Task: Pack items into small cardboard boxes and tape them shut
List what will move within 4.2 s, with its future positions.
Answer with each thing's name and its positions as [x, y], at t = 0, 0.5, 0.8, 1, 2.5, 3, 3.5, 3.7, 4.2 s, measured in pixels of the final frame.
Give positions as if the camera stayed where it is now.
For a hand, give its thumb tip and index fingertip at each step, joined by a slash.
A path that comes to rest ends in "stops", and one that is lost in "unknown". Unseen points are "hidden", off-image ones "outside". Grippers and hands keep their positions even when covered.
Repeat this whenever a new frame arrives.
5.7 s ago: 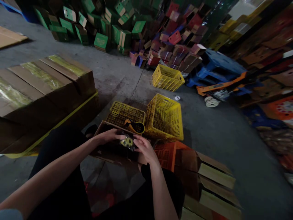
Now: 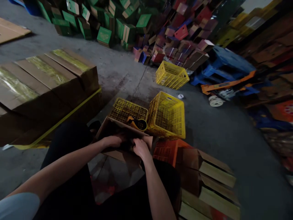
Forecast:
plastic fruit pack with green label: [127, 144] [127, 140] [126, 137] [124, 138] [123, 141] [123, 141] [125, 138] [126, 139] [124, 142]
left hand: [120, 144]/[128, 143] [124, 136]/[125, 138] [124, 131]/[125, 129] [117, 133]/[119, 131] [115, 134]/[118, 131] [117, 134]/[120, 130] [120, 129]/[120, 131] [119, 137]/[120, 133] [117, 140]/[118, 137]
right hand: [137, 146]/[133, 144] [125, 144]/[126, 138] [125, 139]/[127, 137] [128, 138]/[132, 136] [122, 146]/[120, 141] [127, 140]/[125, 136] [128, 137]/[128, 133] [129, 135]/[129, 134] [130, 137]/[128, 135]

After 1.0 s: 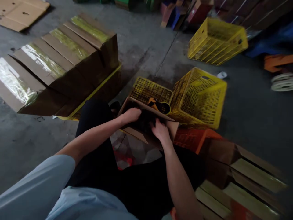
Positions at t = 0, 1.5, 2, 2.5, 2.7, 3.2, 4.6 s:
left hand: [139, 116]/[141, 114] [137, 117]/[140, 115] [139, 117]/[142, 113] [143, 113]/[143, 115] [141, 120]/[141, 117] [139, 123]/[139, 120] [136, 117]/[140, 118]
right hand: [151, 123]/[154, 121] [144, 129]/[142, 125] [149, 125]/[147, 120] [152, 121]/[152, 117] [153, 120]/[152, 118] [154, 122]/[151, 119] [151, 122]/[147, 119]

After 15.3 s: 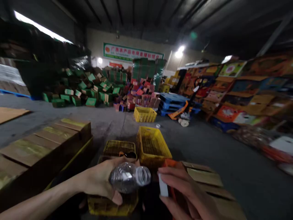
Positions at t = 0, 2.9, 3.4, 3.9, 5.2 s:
left hand: [123, 207]/[132, 171] [105, 181]/[110, 177] [116, 176]/[122, 171] [114, 183]/[114, 180] [116, 178]/[117, 176]
right hand: [159, 192]/[155, 175] [145, 188]/[143, 182] unknown

